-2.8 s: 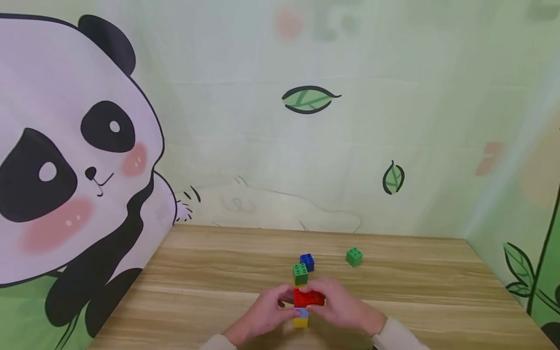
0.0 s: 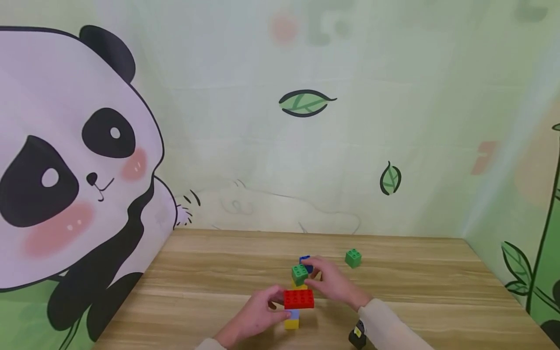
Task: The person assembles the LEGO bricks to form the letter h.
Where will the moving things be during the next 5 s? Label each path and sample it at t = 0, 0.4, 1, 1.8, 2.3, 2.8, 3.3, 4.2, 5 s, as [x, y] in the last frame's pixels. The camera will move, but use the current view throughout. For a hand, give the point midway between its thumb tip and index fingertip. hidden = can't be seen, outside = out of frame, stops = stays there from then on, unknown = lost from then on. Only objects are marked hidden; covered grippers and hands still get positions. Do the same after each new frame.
green and yellow brick stack: [299, 277] [299, 277] [308, 283] [315, 297] [316, 300] [316, 301] [316, 303] stops
right hand: [297, 264] [294, 264] [302, 272] [305, 282] [306, 284] [307, 285] stops

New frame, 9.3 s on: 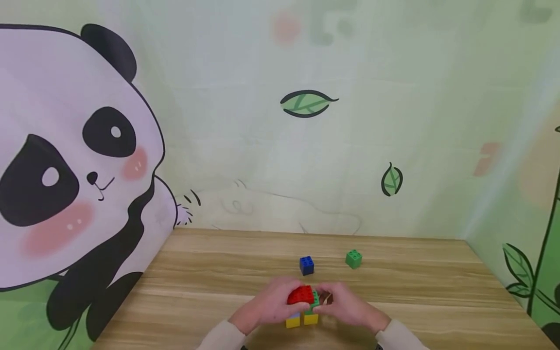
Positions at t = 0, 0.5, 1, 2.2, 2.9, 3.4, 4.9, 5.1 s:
left hand: [303, 290] [304, 288] [303, 290] [301, 293] [302, 292] [296, 291] [288, 291] [288, 291]
right hand: [304, 292] [304, 292] [303, 292] [304, 293] [303, 293] [304, 291] [302, 255] [302, 257]

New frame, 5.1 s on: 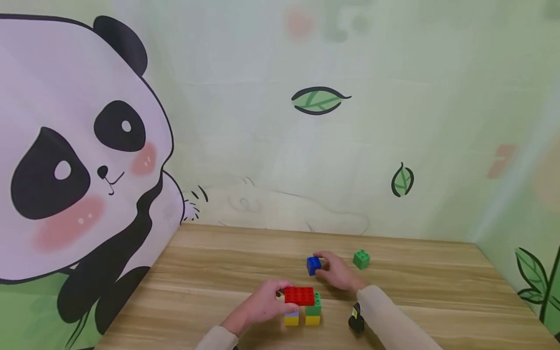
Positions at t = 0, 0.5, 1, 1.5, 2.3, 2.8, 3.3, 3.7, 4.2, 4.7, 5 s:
dark blue square brick: [313, 265] [317, 270] [324, 270] [322, 270] [308, 280] [302, 283] stops
right hand: [309, 256] [312, 260] [317, 259] [314, 260] [301, 269] [295, 273] stops

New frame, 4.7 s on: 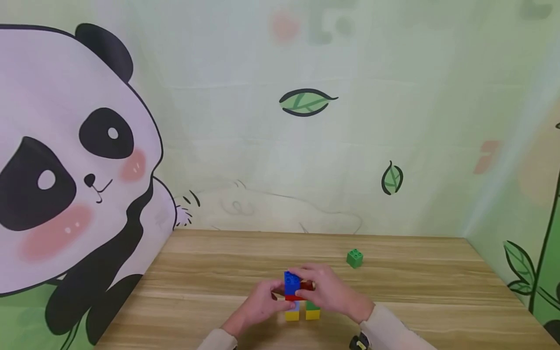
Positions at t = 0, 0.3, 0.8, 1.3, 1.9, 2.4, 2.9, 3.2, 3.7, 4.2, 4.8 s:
right hand: [286, 275] [286, 273] [286, 274] [286, 274] [287, 275] [297, 271] [323, 261] [336, 257] [344, 251] stops

